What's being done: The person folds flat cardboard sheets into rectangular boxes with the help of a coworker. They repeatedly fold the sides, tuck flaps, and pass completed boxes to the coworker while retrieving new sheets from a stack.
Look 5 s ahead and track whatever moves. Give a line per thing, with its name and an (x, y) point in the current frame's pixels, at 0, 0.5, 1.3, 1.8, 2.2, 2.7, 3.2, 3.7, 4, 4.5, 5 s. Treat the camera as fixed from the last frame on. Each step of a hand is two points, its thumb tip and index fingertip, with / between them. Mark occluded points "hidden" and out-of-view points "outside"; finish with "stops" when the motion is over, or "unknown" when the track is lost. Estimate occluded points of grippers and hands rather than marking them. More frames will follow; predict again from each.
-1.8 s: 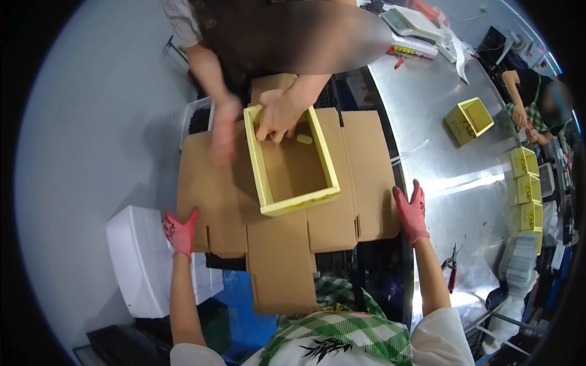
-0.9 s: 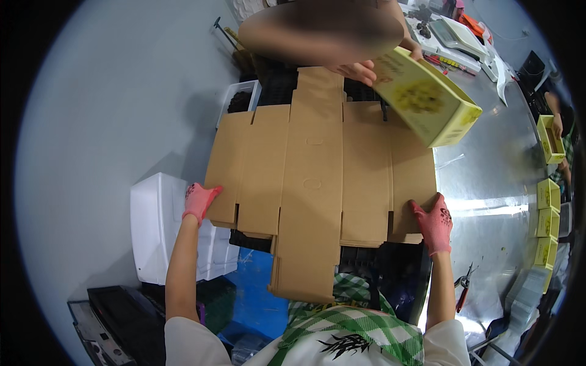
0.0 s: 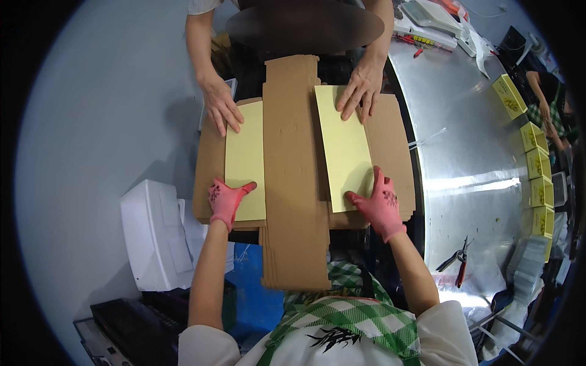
cardboard box blank with yellow outside: (293, 165) (298, 160) (303, 154) (303, 154) (305, 154) (306, 146) (307, 150) (306, 165) (303, 171) (306, 172) (297, 170)
left hand: (254, 185)/(225, 182) (290, 215)/(295, 177) (306, 196)/(302, 176) (308, 208)/(293, 193) (305, 203)/(289, 196) (302, 185)/(271, 160) (299, 214)/(286, 198) (334, 225)/(351, 197) (328, 230)/(347, 206) (318, 232)/(342, 219) (321, 229)/(333, 202)
right hand: (353, 193)/(379, 171) (326, 182)/(324, 148) (325, 197)/(339, 186) (329, 208)/(326, 185) (356, 263)/(335, 251) (337, 163)/(347, 130) (349, 195)/(340, 183) (342, 199)/(355, 159) (343, 204)/(344, 164) (356, 194)/(351, 151) (357, 146)/(365, 110)

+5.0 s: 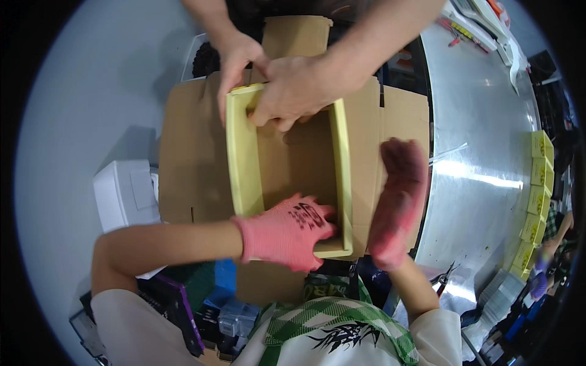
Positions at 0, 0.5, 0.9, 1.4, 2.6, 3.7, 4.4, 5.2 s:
cardboard box blank with yellow outside: (291, 169) (301, 166) (307, 167) (310, 155) (529, 138) stops
cardboard box blank with yellow outside: hidden hidden hidden hidden (281, 171) (287, 192) (295, 159) (300, 160)
left hand: (311, 264)/(330, 228) (248, 213)/(257, 180) (265, 212)/(268, 174) (246, 182)/(239, 154) (238, 194)/(225, 171) (241, 273)/(259, 235) (295, 230)/(308, 194) (262, 201)/(266, 187)
right hand: (383, 196)/(409, 142) (301, 271)/(285, 227) (312, 262)/(278, 229) (301, 241)/(292, 227) (337, 220)/(354, 201) (350, 243)/(339, 221) (313, 217)/(327, 207) (341, 215)/(348, 189)

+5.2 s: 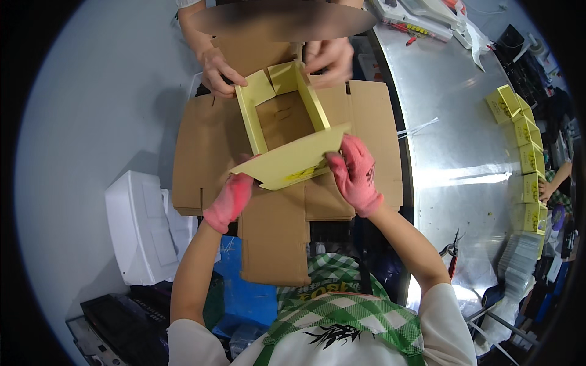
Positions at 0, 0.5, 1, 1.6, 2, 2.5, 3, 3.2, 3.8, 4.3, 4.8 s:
cardboard box blank with yellow outside: (286, 126) (293, 130) (283, 144) (274, 184) (272, 175) (292, 166) (329, 169) (335, 176) (332, 152) (487, 112) (487, 112)
cardboard box blank with yellow outside: hidden hidden hidden hidden hidden hidden hidden hidden (225, 167) (225, 167) (279, 152)
left hand: (260, 168)/(264, 162) (286, 176)/(279, 151) (301, 188)/(298, 160) (295, 207)/(322, 191) (307, 185)/(295, 185) (304, 201)/(278, 179) (243, 189)/(246, 169) (247, 184)/(250, 167) (237, 159)/(238, 145) (191, 175)/(163, 172) (196, 182)/(186, 180)
right hand: (323, 161)/(322, 135) (331, 179)/(301, 133) (306, 185)/(296, 171) (308, 191)/(318, 150) (349, 164)/(353, 132) (298, 126)/(302, 91) (291, 209)/(273, 199) (294, 212)/(272, 204) (296, 193)/(280, 194) (368, 153)/(394, 126) (384, 174)/(405, 164)

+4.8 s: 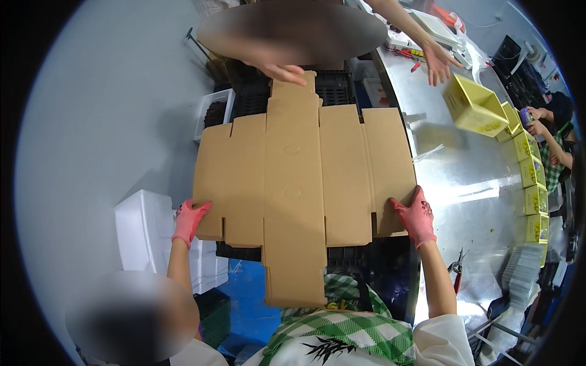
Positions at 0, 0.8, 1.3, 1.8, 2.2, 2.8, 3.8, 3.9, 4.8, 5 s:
cardboard box blank with yellow outside: (294, 180) (284, 187) (286, 188) (291, 190) (292, 182) (294, 170) (303, 157) (303, 156) (297, 158) (301, 164)
left hand: (211, 205)/(199, 202) (198, 210)/(194, 214) (264, 226)/(245, 203) (240, 219)/(225, 210) (285, 217)/(276, 175) (289, 200)/(278, 190) (280, 207)/(286, 186) (270, 205)/(278, 186) (313, 214)/(307, 196) (327, 231)/(331, 213)
right hand: (393, 201)/(412, 190) (387, 184)/(395, 167) (331, 199)/(337, 181) (357, 203)/(367, 186) (334, 205)/(341, 175) (324, 217)/(338, 197) (342, 194)/(345, 169) (341, 188)/(347, 162) (331, 215)/(325, 203) (330, 213)/(337, 178)

